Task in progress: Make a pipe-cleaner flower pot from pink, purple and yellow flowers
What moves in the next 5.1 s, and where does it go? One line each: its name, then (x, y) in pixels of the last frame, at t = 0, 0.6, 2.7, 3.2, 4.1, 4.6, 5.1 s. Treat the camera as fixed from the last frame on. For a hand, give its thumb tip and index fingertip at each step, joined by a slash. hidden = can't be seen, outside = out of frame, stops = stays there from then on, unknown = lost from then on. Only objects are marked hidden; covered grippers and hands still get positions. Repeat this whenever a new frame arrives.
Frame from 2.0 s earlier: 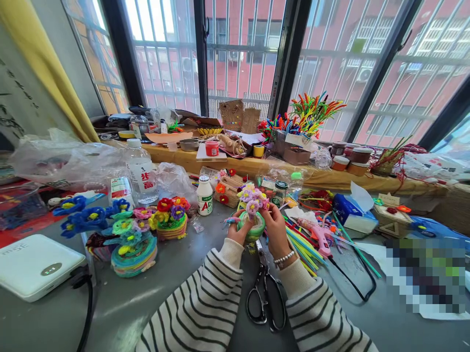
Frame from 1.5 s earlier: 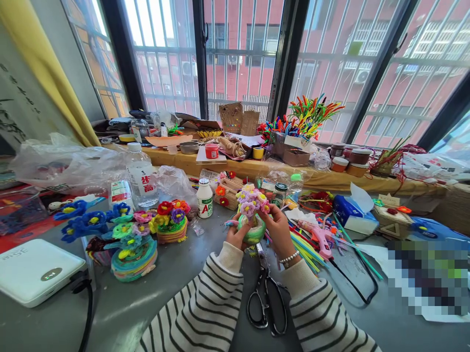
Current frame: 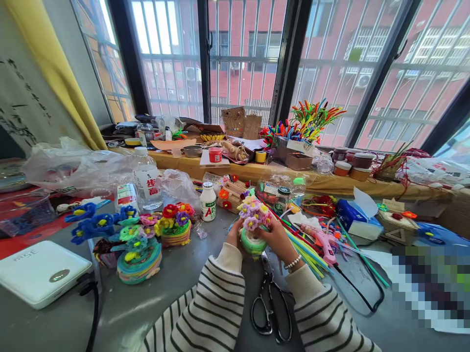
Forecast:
green pipe-cleaner pot with pink, purple and yellow flowers: (254, 227) (267, 217) (262, 225) (265, 215) stops
left hand: (244, 216)/(256, 217) (252, 222)/(262, 218) (241, 217)/(264, 226) (242, 224)/(258, 214) (246, 232)/(257, 218) stops
right hand: (253, 230)/(252, 215) (265, 216)/(263, 210) (262, 224)/(258, 216) (265, 216)/(261, 206) (263, 221)/(259, 212) stops

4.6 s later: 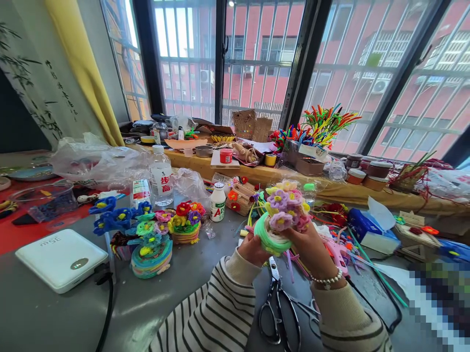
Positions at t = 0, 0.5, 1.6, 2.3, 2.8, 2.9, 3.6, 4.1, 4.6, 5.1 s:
green pipe-cleaner pot with pink, purple and yellow flowers: (279, 221) (278, 219) (262, 204) (273, 213) (277, 215) (277, 215) (273, 212) (270, 210) (258, 206) (268, 210)
small pink and blue pipe-cleaner piece: (248, 230) (247, 230) hidden (247, 225) (250, 227) (250, 227) hidden hidden (233, 225) (238, 230)
left hand: (259, 234)/(269, 220) (259, 234)/(268, 219) (251, 217)/(255, 210) (263, 227)/(262, 214) (267, 233)/(265, 216) (267, 233)/(265, 216) unknown
right hand: (277, 224)/(272, 218) (277, 223)/(272, 215) (270, 224)/(269, 208) (285, 215)/(288, 208) (288, 216)/(289, 214) (287, 217)/(289, 216) (291, 217)/(301, 200) (269, 234)/(272, 209) (280, 216)/(281, 209) (281, 215)/(285, 211)

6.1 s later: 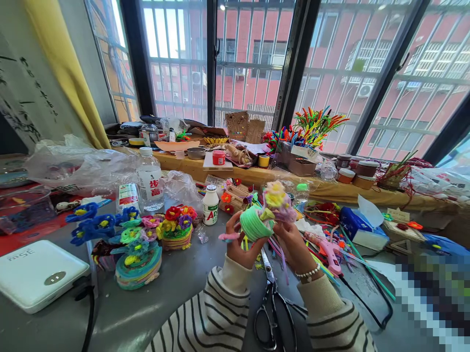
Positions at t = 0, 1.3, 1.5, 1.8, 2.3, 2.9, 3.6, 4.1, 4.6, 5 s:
green pipe-cleaner pot with pink, purple and yellow flowers: (265, 213) (274, 220) (273, 220) (272, 220) (277, 217) (273, 218) (273, 218) (272, 213) (276, 218) (260, 207)
small pink and blue pipe-cleaner piece: (228, 237) (243, 233) (242, 234) (241, 234) (246, 232) (241, 232) (240, 232) (243, 231) (244, 231) (238, 229)
left hand: (264, 236)/(242, 215) (259, 237)/(260, 223) (258, 236)/(259, 223) (257, 236)/(258, 223) (266, 246)/(265, 225) (261, 244)/(258, 224) (263, 247)/(259, 221) (265, 244)/(262, 218) (268, 251)/(266, 226) (253, 235)/(252, 224)
right hand: (274, 225)/(270, 208) (274, 222)/(273, 208) (273, 222)/(273, 207) (272, 222)/(272, 208) (276, 215)/(274, 205) (272, 217)/(273, 203) (271, 219)/(274, 203) (279, 219)/(274, 209) (278, 227)/(276, 212) (288, 216)/(283, 208)

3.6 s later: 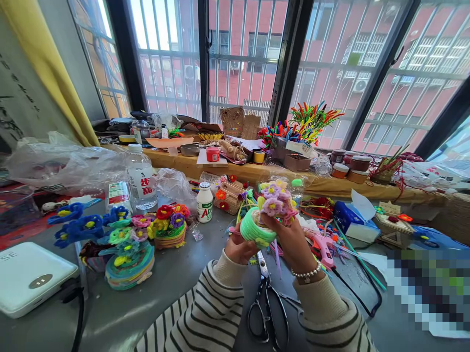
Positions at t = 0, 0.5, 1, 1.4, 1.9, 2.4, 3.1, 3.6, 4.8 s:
green pipe-cleaner pot with pink, purple and yellow flowers: (266, 215) (265, 210) (269, 215) (253, 204) (256, 206) (260, 210) (263, 211) (265, 213) (256, 207)
left hand: (256, 244)/(253, 218) (257, 242)/(255, 215) (260, 248)/(259, 223) (246, 233)/(245, 222) (251, 234)/(246, 214) (257, 237)/(250, 216) (261, 243)/(252, 216) (262, 245)/(251, 216) (256, 240)/(248, 213)
right hand: (264, 216)/(267, 200) (272, 216)/(267, 207) (271, 224)/(269, 209) (280, 213)/(275, 205) (284, 211)/(280, 205) (272, 213)/(271, 206) (270, 215)/(276, 215) (273, 216)/(280, 203) (272, 216)/(279, 208)

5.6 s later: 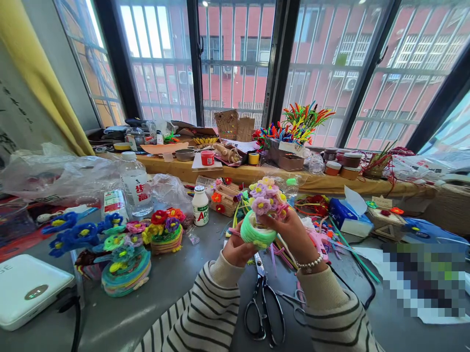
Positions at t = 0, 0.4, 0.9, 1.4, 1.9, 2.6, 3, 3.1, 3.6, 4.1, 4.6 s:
green pipe-cleaner pot with pink, purple and yellow flowers: (262, 214) (261, 216) (260, 215) (260, 212) (243, 206) (241, 211) (230, 240) (229, 245) (232, 252) stops
small pink and blue pipe-cleaner piece: (232, 232) (231, 234) (230, 233) (231, 230) (226, 231) (221, 232) (203, 251) (205, 254) (208, 254) (199, 248) (204, 253)
left hand: (253, 245)/(251, 220) (250, 242)/(249, 225) (249, 242)/(246, 223) (252, 243)/(247, 215) (229, 226)/(245, 220) (227, 236)/(241, 224) (218, 277)/(225, 246) (218, 281)/(226, 250) (224, 279)/(228, 252) (222, 271)/(219, 236) (228, 280)/(223, 237)
right hand: (262, 218)/(260, 202) (261, 219)/(260, 204) (260, 217)/(258, 204) (261, 217)/(260, 199) (265, 228)/(261, 205) (245, 243)/(249, 211) (230, 280)/(235, 240) (230, 285)/(234, 243) (236, 289)/(234, 250) (242, 276)/(238, 248) (231, 261)/(231, 244)

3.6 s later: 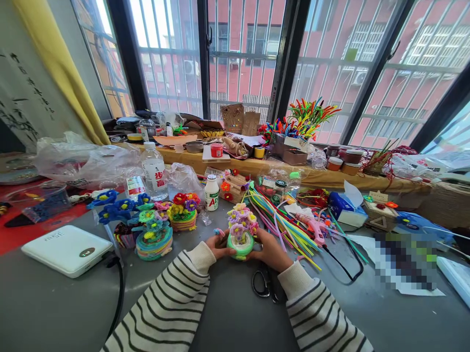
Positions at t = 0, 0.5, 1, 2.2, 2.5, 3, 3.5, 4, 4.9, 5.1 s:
small pink and blue pipe-cleaner piece: (220, 232) (213, 225) (217, 230) (222, 220) (219, 221) (217, 222) (207, 228) (183, 231) hidden hidden
left hand: (234, 251)/(237, 231) (233, 244)/(229, 218) (238, 252)/(232, 218) (243, 239)/(233, 217) (242, 239)/(232, 219) (242, 238)/(233, 219) (231, 240)/(223, 221) (207, 231)/(204, 224) (234, 199)/(243, 199) (235, 200)/(244, 200)
right hand: (244, 259)/(243, 229) (250, 248)/(246, 227) (240, 237)/(240, 224) (248, 238)/(245, 233) (247, 237)/(245, 233) (248, 236)/(245, 230) (251, 234)/(247, 233) (256, 231)/(253, 233) (309, 213)/(307, 210) (317, 213)/(316, 212)

